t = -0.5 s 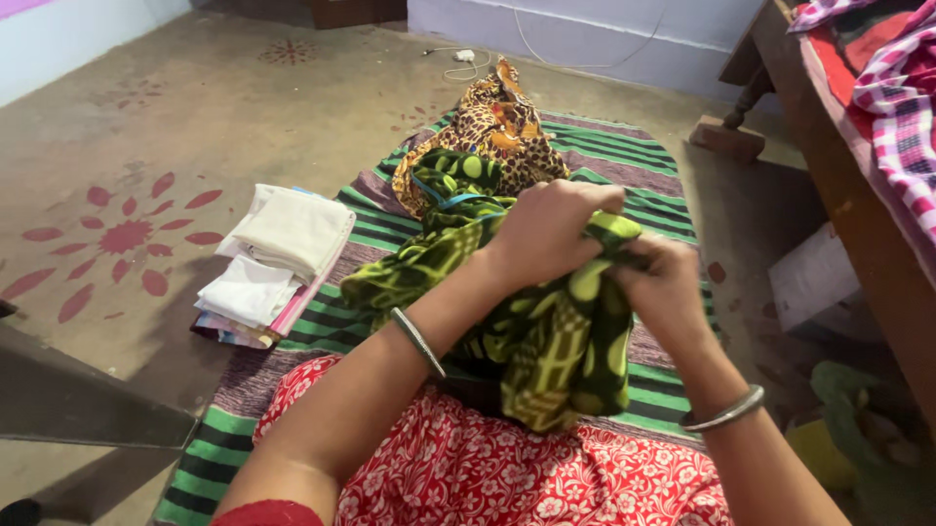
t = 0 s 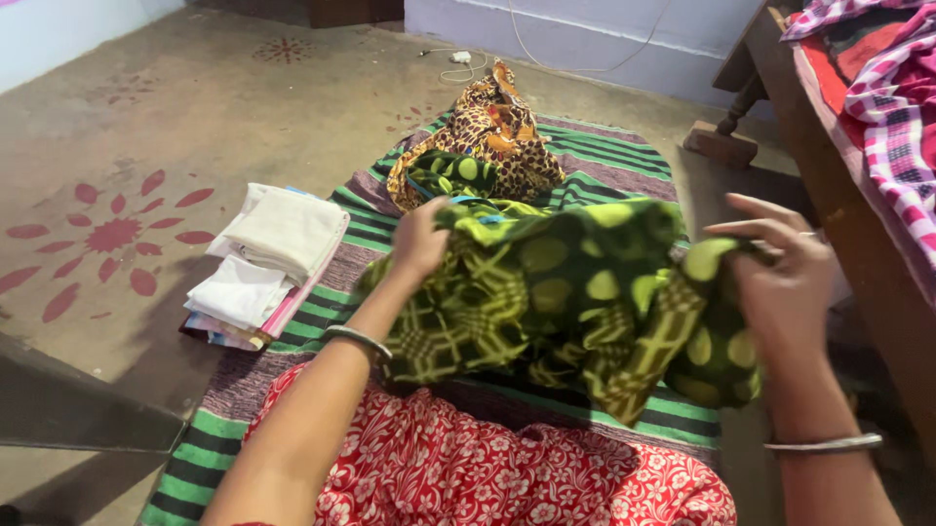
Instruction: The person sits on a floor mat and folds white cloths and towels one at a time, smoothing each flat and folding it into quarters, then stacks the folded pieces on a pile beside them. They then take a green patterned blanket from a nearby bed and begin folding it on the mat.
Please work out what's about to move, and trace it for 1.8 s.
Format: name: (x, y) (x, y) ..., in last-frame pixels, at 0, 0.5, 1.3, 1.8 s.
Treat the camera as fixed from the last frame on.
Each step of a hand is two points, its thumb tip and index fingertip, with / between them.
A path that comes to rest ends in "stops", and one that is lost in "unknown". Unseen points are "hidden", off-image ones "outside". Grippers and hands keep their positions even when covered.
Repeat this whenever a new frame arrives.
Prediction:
green patterned blanket: (541, 292) (534, 294) (499, 307) (535, 307)
left hand: (449, 226)/(461, 201) (485, 249)/(489, 233) (558, 244)/(557, 230) (464, 251)/(473, 246)
right hand: (727, 261)/(706, 230) (687, 267)/(662, 242) (568, 305)/(554, 286) (646, 314)/(622, 299)

